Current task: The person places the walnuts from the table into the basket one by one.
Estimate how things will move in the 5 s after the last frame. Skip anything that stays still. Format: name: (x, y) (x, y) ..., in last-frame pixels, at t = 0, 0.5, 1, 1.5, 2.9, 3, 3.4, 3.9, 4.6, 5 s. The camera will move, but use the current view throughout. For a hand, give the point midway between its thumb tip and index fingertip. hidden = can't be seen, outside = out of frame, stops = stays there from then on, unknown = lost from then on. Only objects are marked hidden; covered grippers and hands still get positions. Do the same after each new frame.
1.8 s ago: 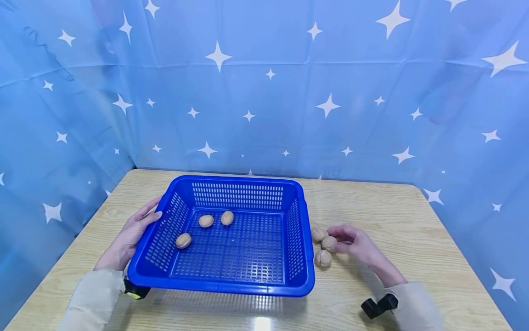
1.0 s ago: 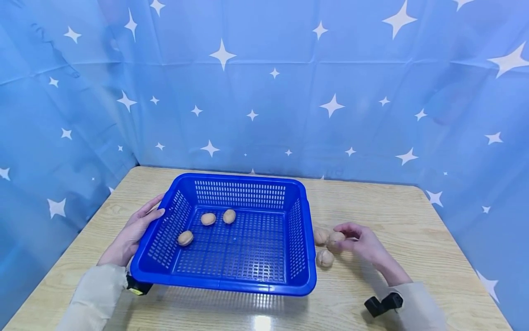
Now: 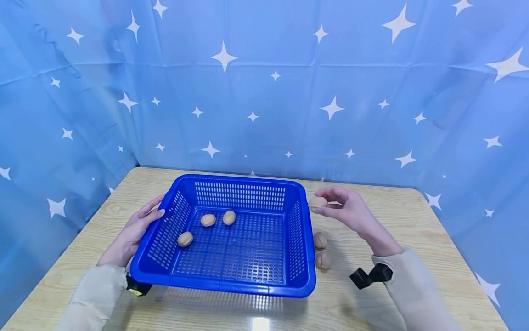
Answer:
tan walnut: (317, 203) (281, 195) (258, 193) (237, 194) (204, 230) (204, 232) (202, 237) stops
right hand: (322, 202) (285, 195) (262, 192) (240, 194) (207, 232) (206, 234) (205, 238) (207, 236) (220, 214) (241, 203)

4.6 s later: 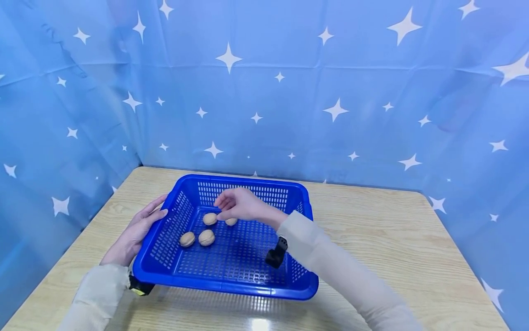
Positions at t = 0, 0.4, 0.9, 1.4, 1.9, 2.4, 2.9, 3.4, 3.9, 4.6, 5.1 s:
tan walnut: (321, 243) (321, 243) (321, 243) (321, 243) (321, 243) (322, 241) (323, 240) (330, 217) (317, 198) (267, 198) (239, 210)
right hand: (223, 214) (244, 204) (284, 199) (318, 209) (331, 227) (329, 238) (328, 237) (336, 215) (321, 197) (271, 197) (242, 210)

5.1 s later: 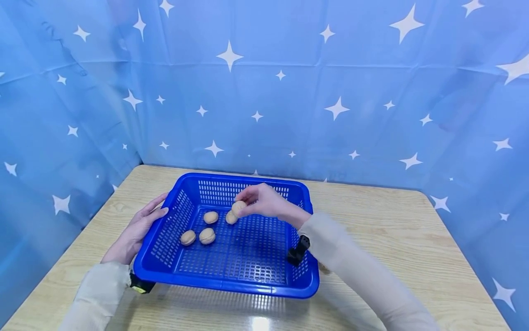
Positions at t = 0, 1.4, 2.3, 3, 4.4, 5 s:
tan walnut: (239, 209) (228, 240) stops
right hand: (242, 209) (232, 241) (235, 218) (271, 205) (330, 247) (330, 257)

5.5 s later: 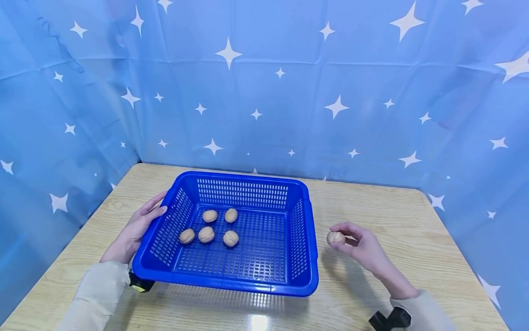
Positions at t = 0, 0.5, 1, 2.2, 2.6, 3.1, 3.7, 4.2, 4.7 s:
tan walnut: (336, 239) (329, 220) (300, 213) (235, 214) (217, 223) (204, 245) (201, 256) (203, 261) (204, 263)
right hand: (338, 237) (330, 219) (301, 212) (234, 215) (218, 225) (206, 248) (202, 261) (205, 266) (207, 269)

